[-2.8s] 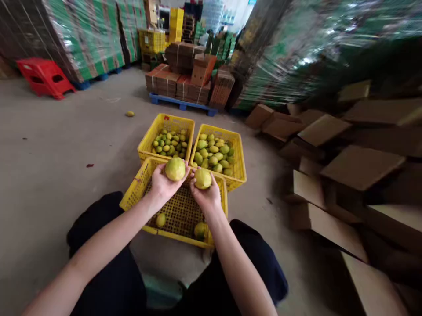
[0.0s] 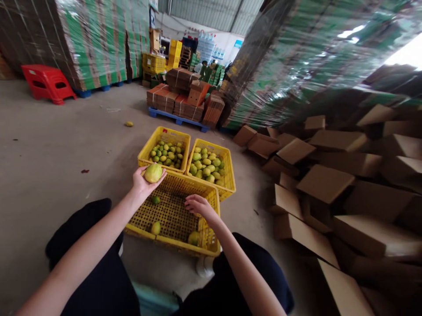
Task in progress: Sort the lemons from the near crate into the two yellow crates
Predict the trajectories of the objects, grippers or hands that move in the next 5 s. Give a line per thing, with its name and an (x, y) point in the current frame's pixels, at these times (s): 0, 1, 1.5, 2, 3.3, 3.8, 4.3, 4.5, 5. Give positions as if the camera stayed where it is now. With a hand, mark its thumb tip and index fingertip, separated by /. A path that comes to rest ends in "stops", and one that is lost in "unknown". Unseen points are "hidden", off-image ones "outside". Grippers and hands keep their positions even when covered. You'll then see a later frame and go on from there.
large yellow-green lemon: (153, 173) (200, 156) (200, 156) (200, 156) hidden hidden hidden hidden hidden
yellow lemon with a green end: (156, 228) (156, 228) (156, 228) (154, 230) (158, 189) (161, 188) (159, 187) (152, 184) (151, 184)
big plump yellow lemon: (194, 239) (194, 239) (194, 239) (194, 239) hidden hidden (175, 199) (165, 190) (165, 190)
left hand: (149, 166)/(154, 161) (199, 152)/(200, 150) (163, 222)/(160, 223) (155, 232)/(161, 234) (159, 183)/(161, 182) (160, 181)/(162, 179) (158, 179)/(162, 178) (150, 177)/(155, 175) (147, 175)/(153, 174)
right hand: (187, 201)/(185, 203) (188, 240)/(182, 241) (209, 245)/(204, 248) (221, 242)/(217, 251) (192, 238)/(186, 235) unknown

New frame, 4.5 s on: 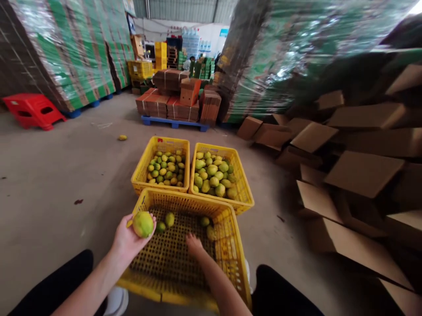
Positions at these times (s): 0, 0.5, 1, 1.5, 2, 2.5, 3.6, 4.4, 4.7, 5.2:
yellow lemon with a green end: (142, 224) (142, 225) (152, 230) (153, 226) (144, 206) (184, 211) (194, 220) (177, 214) (172, 213) (182, 257)
big plump yellow lemon: (169, 219) (169, 219) (169, 219) (165, 216) (173, 219) (207, 247) (227, 241) (232, 237) (226, 238) (230, 284)
left hand: (138, 216)/(146, 209) (136, 213)/(143, 208) (146, 219)/(152, 216) (149, 213)/(153, 212) (135, 201)/(142, 194) (179, 205)/(186, 204) (197, 234)/(185, 207) (175, 201)/(186, 199) (168, 197)/(177, 194) (193, 232)/(197, 250)
right hand: (191, 252)/(184, 240) (171, 236)/(161, 223) (170, 246)/(166, 238) (160, 226)/(162, 221) (173, 227)/(175, 214) (194, 245)/(205, 215) (212, 230)/(223, 214) (241, 212)/(219, 213) (233, 213)/(216, 209) (231, 242)/(209, 241)

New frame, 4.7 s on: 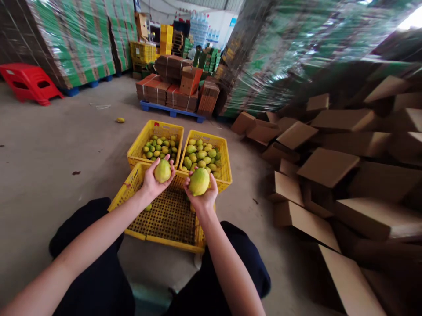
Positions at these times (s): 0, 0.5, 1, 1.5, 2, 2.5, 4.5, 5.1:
yellow lemon with a green end: (163, 170) (167, 188) (163, 197) (164, 174) (170, 184) (168, 180) hidden hidden
big plump yellow lemon: (199, 182) (194, 193) (192, 201) (194, 181) (200, 182) (196, 187) (218, 190) (174, 219)
left hand: (161, 159)/(168, 157) (176, 174)/(178, 186) (174, 186)/(173, 198) (165, 164)/(171, 163) (176, 171)/(185, 175) (172, 167)/(188, 164) unknown
right hand: (209, 171)/(197, 169) (202, 182)/(187, 183) (199, 192)/(181, 195) (203, 170)/(192, 166) (210, 168)/(197, 165) (200, 180)/(188, 162) (225, 181)/(218, 175) (181, 202)/(174, 206)

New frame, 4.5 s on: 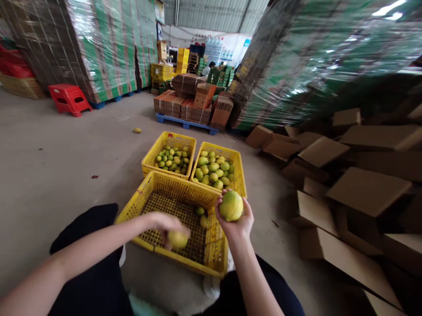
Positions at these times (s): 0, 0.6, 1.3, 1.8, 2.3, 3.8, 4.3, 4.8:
big plump yellow lemon: (231, 206) (189, 229) (215, 192) hidden hidden hidden hidden hidden
dark green lemon: (156, 216) (156, 216) (156, 216) (156, 216) (156, 216) (206, 207) (291, 227) (290, 241)
right hand: (239, 198)/(231, 190) (190, 215)/(184, 218) (216, 196)/(213, 196) (188, 228)/(187, 225) (188, 260)/(185, 244) (215, 218)/(202, 209) (307, 221)/(287, 218) (304, 244)/(288, 237)

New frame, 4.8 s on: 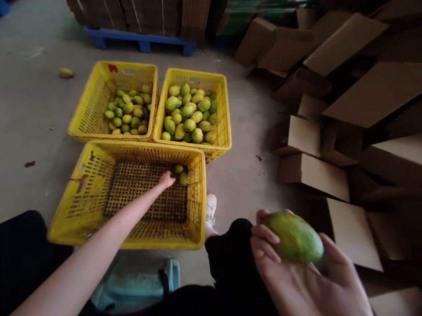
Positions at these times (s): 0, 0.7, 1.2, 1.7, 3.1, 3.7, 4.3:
dark green lemon: (294, 237) (271, 242) (178, 208) (148, 197) (130, 181) (147, 191) (157, 172)
small green-yellow lemon: (178, 169) (175, 170) (132, 180) (68, 214) (70, 194) (96, 202) (106, 175)
left hand: (175, 179)/(172, 175) (178, 175)/(174, 166) (141, 198)/(132, 168) (70, 241)/(81, 188) (67, 194)/(92, 171) (88, 175)/(111, 181) (97, 159)/(111, 160)
right hand: (318, 230)/(285, 212) (282, 220)/(254, 213) (161, 252)/(184, 207) (95, 244)/(121, 208) (76, 227)/(123, 189) (118, 190)/(124, 195) (148, 164)/(134, 172)

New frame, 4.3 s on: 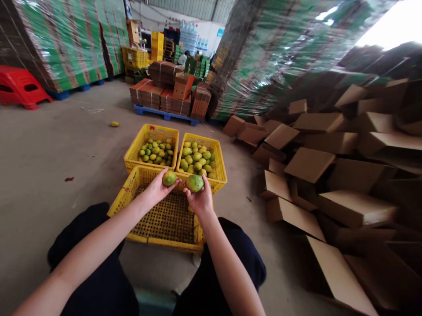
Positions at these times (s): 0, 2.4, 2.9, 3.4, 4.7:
dark green lemon: (194, 183) hidden hidden (199, 191) (190, 184)
small green-yellow lemon: (169, 179) (134, 177) (141, 174) (163, 172) (165, 177)
left hand: (169, 170)/(175, 171) (128, 166)/(127, 169) (133, 167)/(140, 166) (156, 163)/(160, 163) (160, 169)/(167, 166)

